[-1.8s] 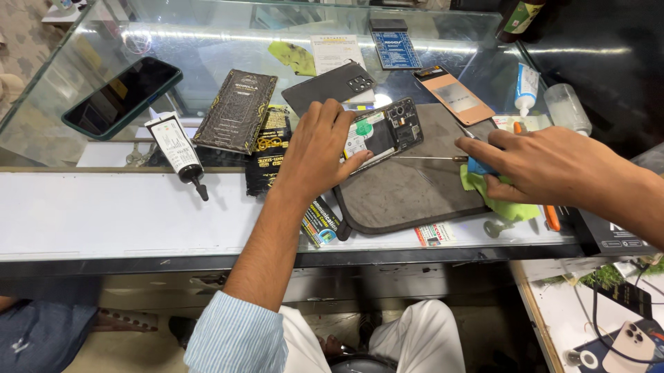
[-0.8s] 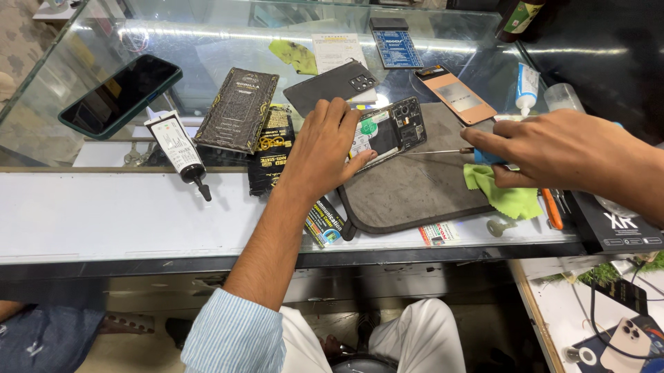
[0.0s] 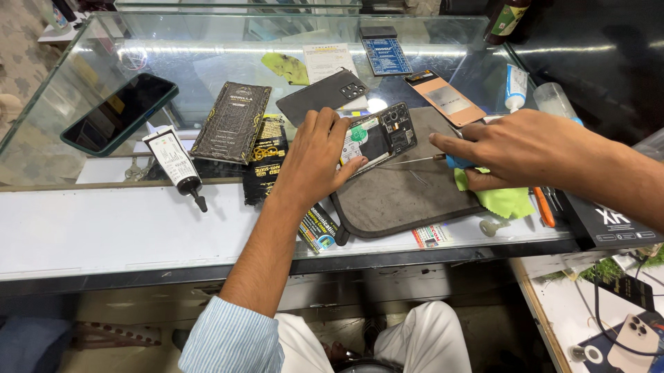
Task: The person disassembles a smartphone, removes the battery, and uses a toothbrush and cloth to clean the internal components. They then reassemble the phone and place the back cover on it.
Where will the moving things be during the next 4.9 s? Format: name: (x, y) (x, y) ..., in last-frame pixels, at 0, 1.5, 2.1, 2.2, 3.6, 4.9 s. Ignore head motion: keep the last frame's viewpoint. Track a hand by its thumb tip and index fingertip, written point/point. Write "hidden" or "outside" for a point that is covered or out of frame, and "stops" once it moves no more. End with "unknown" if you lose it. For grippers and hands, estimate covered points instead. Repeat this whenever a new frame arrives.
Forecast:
opened black smartphone: (366, 141) (364, 139) (367, 142) (367, 143) (384, 146) (353, 146)
blue electric glue remover tool with metal rod: (459, 162) (428, 173) (416, 180) (416, 182) (455, 273) (464, 340)
left hand: (364, 162)/(349, 122) (364, 160)/(346, 123) (357, 148)/(350, 124) (357, 148)/(349, 125) (372, 162)/(368, 144) (339, 120)/(329, 113)
right hand: (466, 183)/(434, 133) (443, 190)/(399, 143) (433, 186)/(381, 147) (433, 193)/(385, 150) (465, 245)/(426, 214) (476, 337)/(442, 294)

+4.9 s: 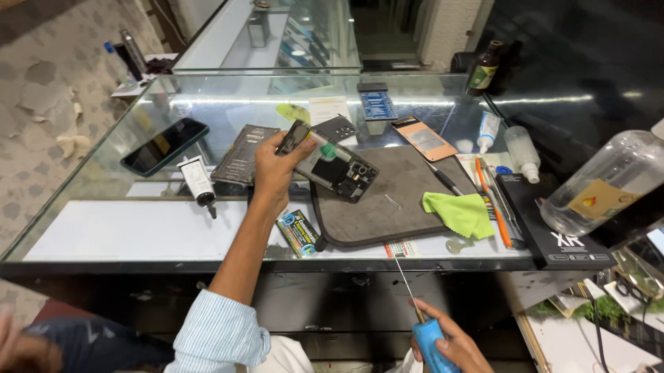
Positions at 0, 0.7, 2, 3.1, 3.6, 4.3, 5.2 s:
opened black smartphone: (328, 163) (346, 151) (350, 161) (351, 160) (351, 158) (355, 161) (343, 123)
blue electric glue remover tool with metal rod: (432, 344) (411, 321) (427, 229) (405, 227) (399, 219) (469, 206) (427, 176)
left hand: (314, 141)/(309, 137) (349, 125)/(366, 115) (350, 127)/(376, 134) (347, 123)/(377, 133) (346, 117)/(380, 135) (360, 148)/(378, 130) (352, 121)/(345, 103)
right hand: (439, 338)/(416, 302) (418, 305)/(399, 267) (437, 236)/(413, 196) (417, 235)/(387, 195) (414, 227)/(387, 190) (453, 220)/(470, 166) (407, 206)/(408, 168)

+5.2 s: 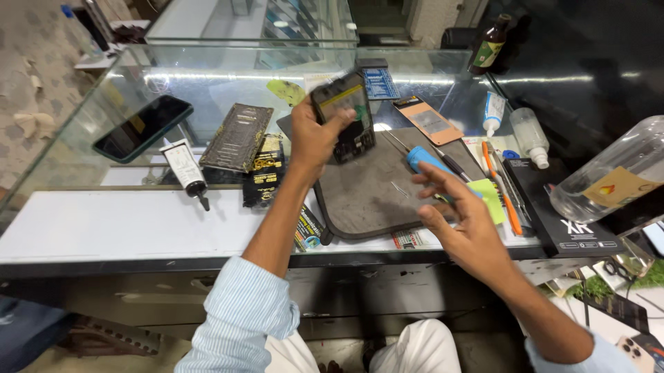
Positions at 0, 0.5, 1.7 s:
opened black smartphone: (344, 116) (362, 221) (338, 119)
left hand: (354, 114)/(346, 94) (377, 265)/(381, 263) (345, 156)/(342, 144)
right hand: (422, 209)/(418, 166) (391, 248)/(370, 236) (394, 198)/(410, 167)

